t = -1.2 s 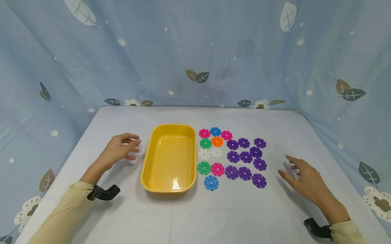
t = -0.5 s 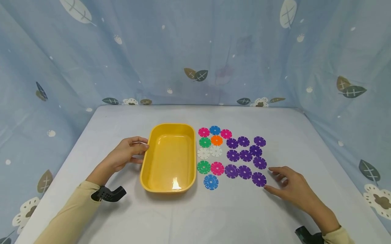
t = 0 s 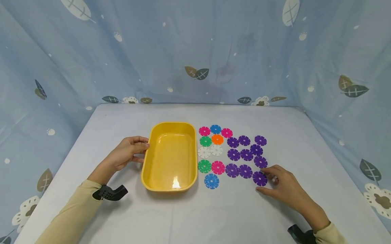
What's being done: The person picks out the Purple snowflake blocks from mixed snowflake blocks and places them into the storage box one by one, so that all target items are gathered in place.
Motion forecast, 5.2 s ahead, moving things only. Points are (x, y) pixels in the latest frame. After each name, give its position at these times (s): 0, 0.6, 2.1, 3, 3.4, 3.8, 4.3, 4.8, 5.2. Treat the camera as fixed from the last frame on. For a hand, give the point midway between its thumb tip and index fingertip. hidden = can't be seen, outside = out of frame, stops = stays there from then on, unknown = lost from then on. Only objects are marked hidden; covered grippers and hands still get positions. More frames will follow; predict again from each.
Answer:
purple snowflake block: (260, 178) (259, 180) (260, 180) (231, 160) (215, 155) (191, 157) (170, 165) (162, 172) (159, 175)
right hand: (259, 183) (256, 183) (256, 182) (224, 163) (209, 159) (184, 160) (161, 171) (153, 179) (150, 182)

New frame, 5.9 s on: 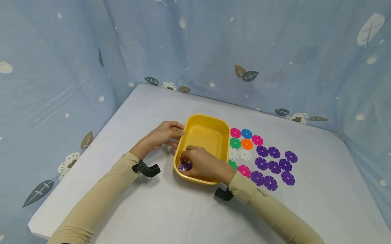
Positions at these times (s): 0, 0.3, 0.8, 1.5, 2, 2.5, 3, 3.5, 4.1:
right hand: (178, 169) (180, 167) (232, 143) (305, 157) (292, 157) stops

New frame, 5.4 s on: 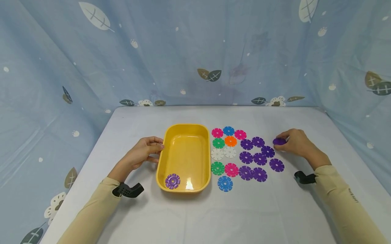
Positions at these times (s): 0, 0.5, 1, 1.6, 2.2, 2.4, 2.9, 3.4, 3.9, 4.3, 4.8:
purple snowflake block: (279, 142) (280, 141) (276, 131) (238, 127) (214, 134) (210, 136) (198, 143) (188, 149) (182, 158) (179, 160) (177, 163)
right hand: (276, 144) (278, 143) (272, 133) (233, 130) (209, 136) (204, 139) (192, 147) (183, 154) (176, 162) (173, 165) (170, 168)

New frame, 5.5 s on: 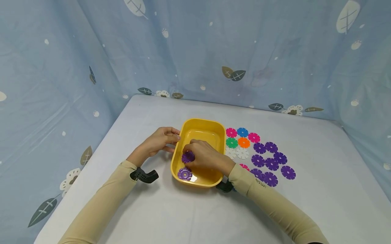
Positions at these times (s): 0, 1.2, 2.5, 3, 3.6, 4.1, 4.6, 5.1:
right hand: (182, 161) (188, 151) (289, 154) (294, 170) (286, 174) (286, 174) (284, 176) (286, 178)

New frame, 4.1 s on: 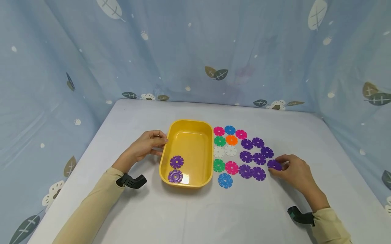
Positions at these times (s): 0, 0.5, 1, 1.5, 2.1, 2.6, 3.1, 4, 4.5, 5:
purple snowflake block: (274, 165) (275, 166) (277, 168) (277, 162) (260, 153) (242, 147) (220, 142) (192, 137) (181, 137) (179, 140)
right hand: (273, 168) (271, 169) (273, 171) (273, 164) (257, 155) (237, 150) (216, 144) (187, 139) (175, 140) (174, 142)

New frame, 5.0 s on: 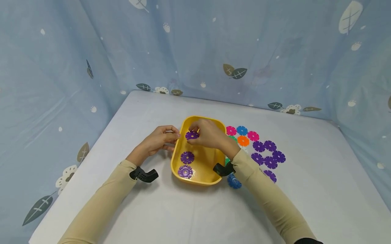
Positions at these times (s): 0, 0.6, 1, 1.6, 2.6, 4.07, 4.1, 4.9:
purple snowflake block: (192, 136) (188, 143) (187, 144) stops
right hand: (186, 138) (183, 145) (182, 145) (188, 130) (281, 119) (279, 158) stops

